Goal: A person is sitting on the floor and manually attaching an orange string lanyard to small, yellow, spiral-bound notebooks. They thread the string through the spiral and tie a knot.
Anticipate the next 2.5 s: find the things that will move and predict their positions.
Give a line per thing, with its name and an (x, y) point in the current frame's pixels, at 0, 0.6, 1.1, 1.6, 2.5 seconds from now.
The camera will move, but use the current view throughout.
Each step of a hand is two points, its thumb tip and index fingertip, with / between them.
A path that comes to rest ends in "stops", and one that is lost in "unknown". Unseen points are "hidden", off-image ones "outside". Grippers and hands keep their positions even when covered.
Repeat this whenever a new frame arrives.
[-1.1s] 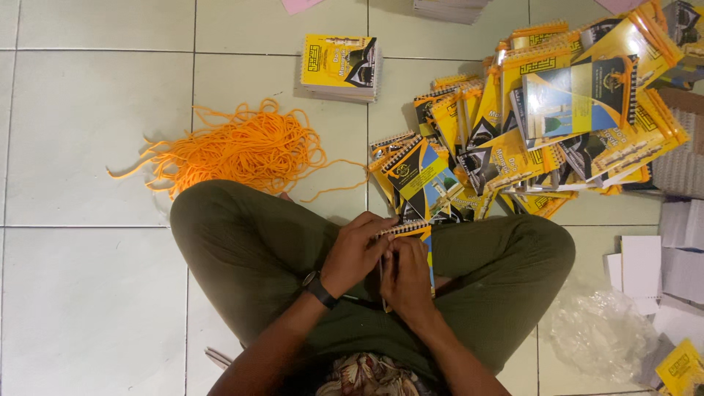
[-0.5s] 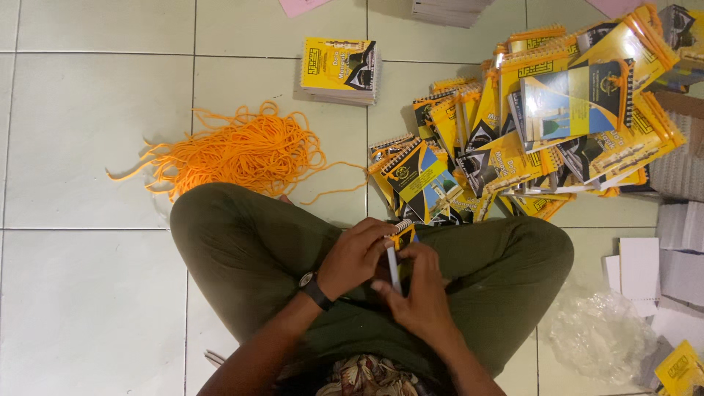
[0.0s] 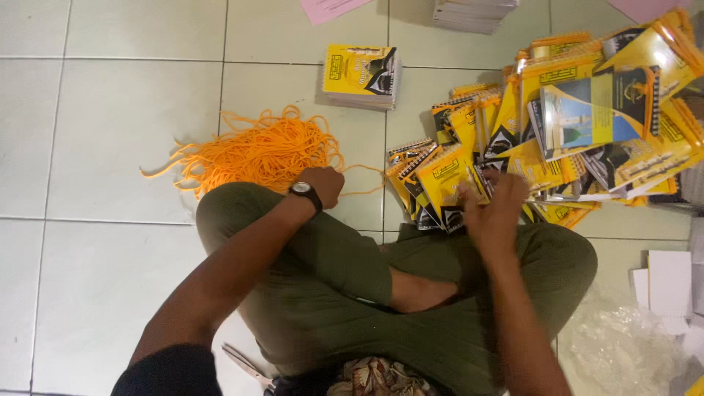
orange string lanyard: (368, 176) (386, 234) (342, 166) (488, 262) (511, 274)
yellow spiral notebook: (360, 70) (360, 70) (360, 70) (360, 70) (376, 206)
left hand: (334, 198)/(333, 191) (376, 227)/(379, 227) (72, 17)/(84, 51) (403, 161)/(397, 169) (354, 178)/(361, 174)
right hand: (467, 192)/(484, 175) (393, 238)/(385, 244) (517, 294)/(507, 297) (438, 217)/(429, 219) (462, 205)/(459, 204)

